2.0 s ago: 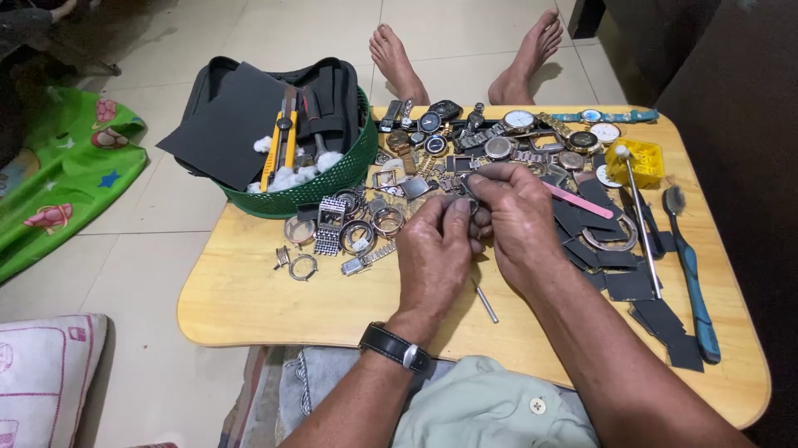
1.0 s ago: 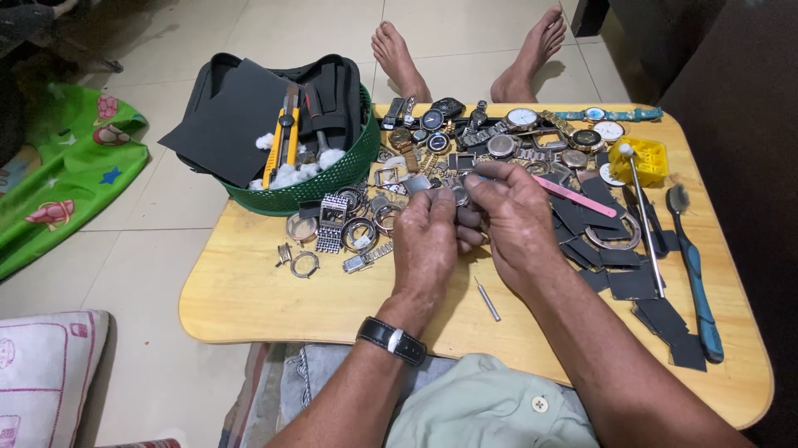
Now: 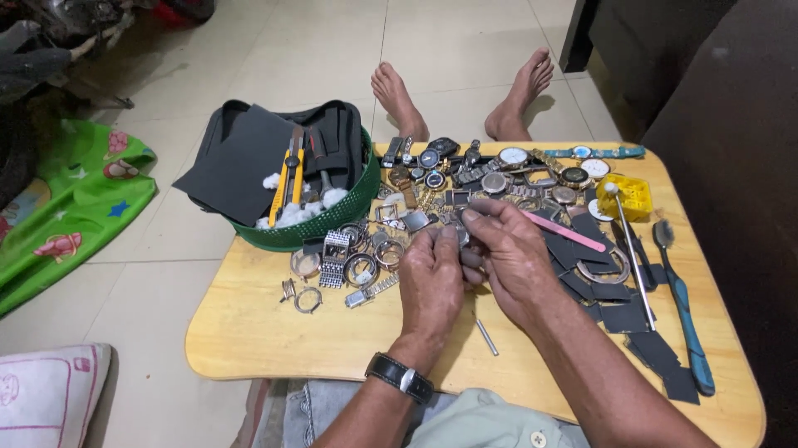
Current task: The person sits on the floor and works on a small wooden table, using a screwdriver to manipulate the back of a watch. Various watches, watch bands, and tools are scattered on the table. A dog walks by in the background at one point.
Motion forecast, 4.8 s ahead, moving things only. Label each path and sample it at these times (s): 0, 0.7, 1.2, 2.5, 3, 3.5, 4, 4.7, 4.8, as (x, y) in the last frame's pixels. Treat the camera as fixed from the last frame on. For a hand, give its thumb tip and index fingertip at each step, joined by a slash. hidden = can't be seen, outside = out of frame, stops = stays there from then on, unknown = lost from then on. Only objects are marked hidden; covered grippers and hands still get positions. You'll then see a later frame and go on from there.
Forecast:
left hand: (450, 230)/(465, 241) (447, 225)/(465, 237) (452, 227)/(465, 241) (457, 232)/(468, 247) (439, 227)/(455, 242) (443, 228)/(455, 243) (467, 225)/(463, 234) (450, 229)/(464, 246) (453, 226)/(464, 241)
right hand: (466, 212)/(472, 203) (469, 215)/(477, 202) (466, 214)/(477, 207) (468, 222)/(477, 210) (456, 229)/(462, 212) (466, 222)/(470, 216) (473, 217)/(479, 205) stops

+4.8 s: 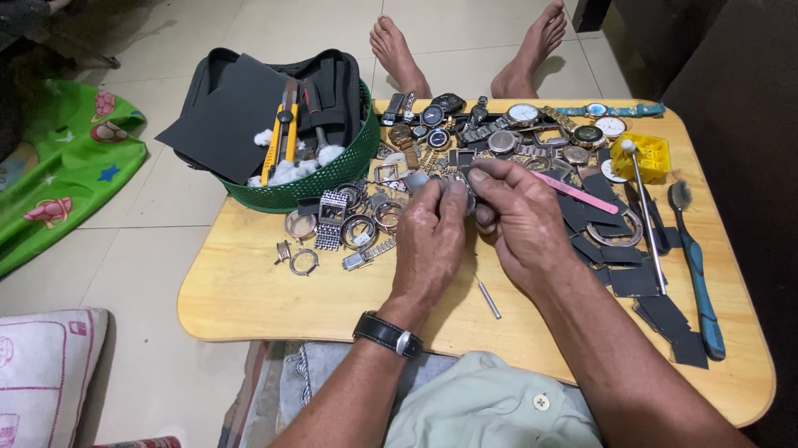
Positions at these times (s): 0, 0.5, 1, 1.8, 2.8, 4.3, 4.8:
left hand: (453, 183)/(464, 199) (457, 180)/(465, 197) (474, 187)/(473, 198) (456, 188)/(468, 201) (455, 186)/(464, 199) (449, 185)/(466, 197) (460, 181)/(469, 194)

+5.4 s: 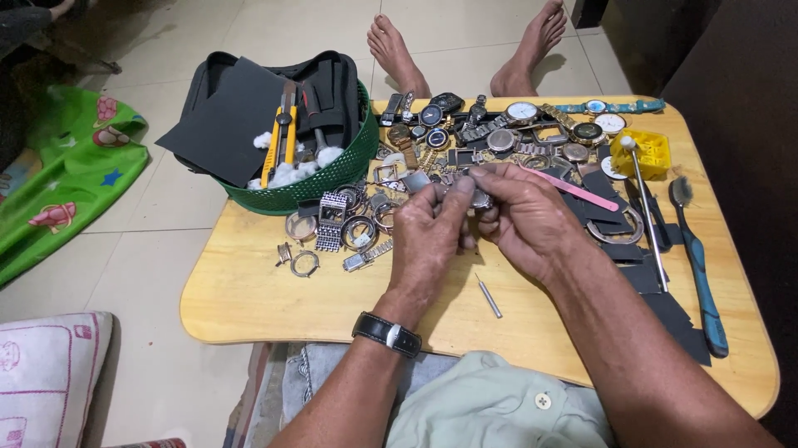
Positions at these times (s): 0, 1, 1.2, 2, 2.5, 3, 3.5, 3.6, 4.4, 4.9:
small silver watch case: (480, 198) (471, 203) (462, 198) (461, 199) (468, 198) (467, 199) (469, 198) (468, 197) (458, 190) (458, 194)
left hand: (466, 180)/(465, 207) (457, 176)/(471, 197) (439, 177)/(455, 196) (441, 180)/(455, 200) (442, 187)/(462, 204) (440, 185)/(462, 201) (446, 183)/(469, 198) (449, 184)/(470, 199) (436, 180)/(458, 194) (438, 179)/(459, 191)
right hand: (479, 173)/(479, 170) (469, 175)/(467, 174) (465, 177)/(463, 172) (465, 179)/(462, 171) (471, 178)/(466, 175) (468, 179)/(464, 177) (473, 172)/(469, 171) (472, 173)/(470, 173) (466, 179)/(462, 180) (465, 181)/(461, 180)

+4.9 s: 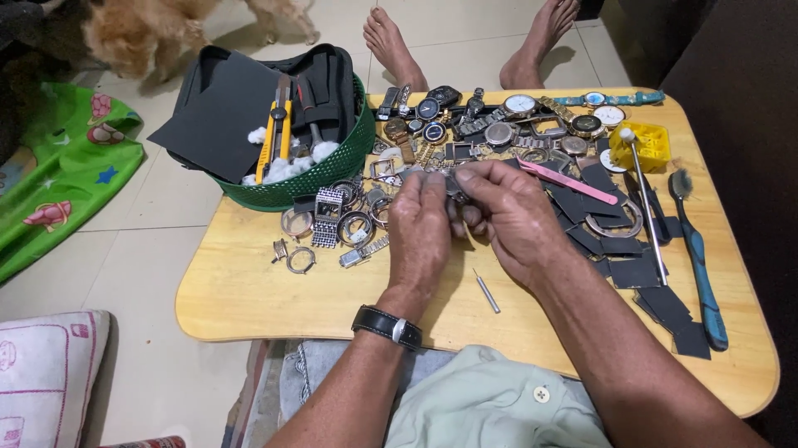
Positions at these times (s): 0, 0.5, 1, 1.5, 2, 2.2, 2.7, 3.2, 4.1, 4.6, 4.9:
small silver watch case: (455, 189) (457, 184) (475, 185) (476, 185) (469, 189) (471, 189) (475, 192) (463, 184) (473, 186) stops
left hand: (434, 174)/(456, 186) (444, 172)/(461, 183) (466, 180)/(478, 192) (468, 186)/(478, 195) (453, 183)/(465, 188) (457, 187)/(470, 191) (459, 186)/(470, 193) (447, 181)/(455, 181) (460, 185)/(472, 186) (460, 182)/(471, 185) (455, 180)/(468, 184)
right hand: (463, 176)/(458, 175) (470, 172)/(469, 165) (490, 162)/(491, 159) (487, 163)/(486, 153) (474, 168)/(478, 158) (479, 164)/(483, 157) (483, 162)/(488, 155) (472, 171)/(479, 155) (485, 158)/(489, 158) stops

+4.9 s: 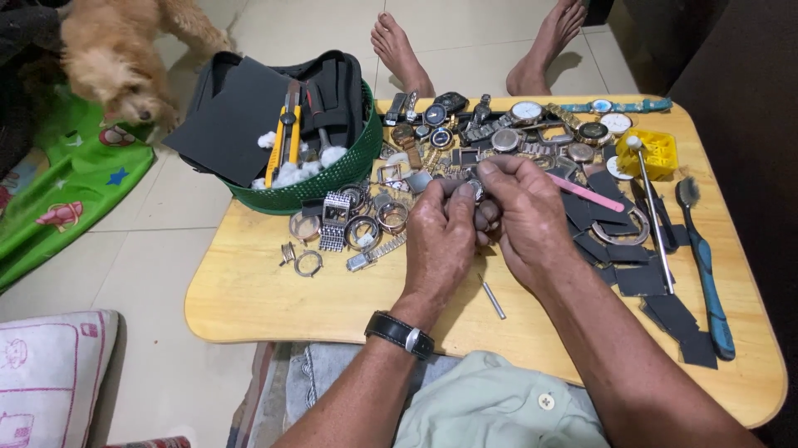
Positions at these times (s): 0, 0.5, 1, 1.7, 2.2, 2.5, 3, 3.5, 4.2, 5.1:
left hand: (459, 186)/(472, 190) (456, 189)/(470, 191) (465, 190)/(478, 188) (469, 189)/(467, 182) (472, 178)/(461, 182) (460, 185)/(467, 184) (463, 182)/(470, 184) (451, 185)/(465, 188) (461, 186)/(479, 194) (475, 196)/(483, 190)
right hand: (485, 164)/(488, 162) (474, 171)/(477, 167) (483, 162)/(485, 163) (485, 163)/(490, 160) (485, 169)/(490, 158) (475, 171)/(487, 165) stops

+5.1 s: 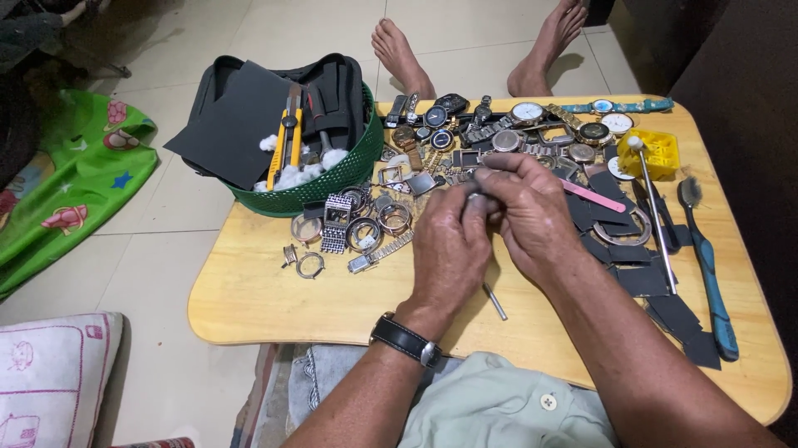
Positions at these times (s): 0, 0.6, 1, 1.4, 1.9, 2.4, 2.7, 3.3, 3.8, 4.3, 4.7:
small silver watch case: (479, 199) (472, 196) (478, 194) (479, 193) (471, 195) (475, 198) (474, 199) (470, 191) (469, 195) (459, 193) (473, 195)
left hand: (477, 196)/(485, 191) (459, 191)/(471, 188) (461, 194)/(476, 195) (459, 193)/(478, 199) (460, 191)/(476, 194) (465, 193)/(475, 189) (463, 194)/(472, 188) (457, 189)/(476, 200) (453, 183)/(473, 204) (450, 179)/(468, 193) (463, 186)/(482, 189)
right hand: (477, 172)/(488, 156) (465, 177)/(470, 163) (475, 167)/(479, 157) (478, 163)/(485, 154) (469, 172)/(473, 160) (467, 173)/(474, 165) (469, 174)/(477, 160) (475, 165)/(481, 157) (476, 168)/(484, 158) (464, 174)/(476, 159) (474, 166)/(477, 159)

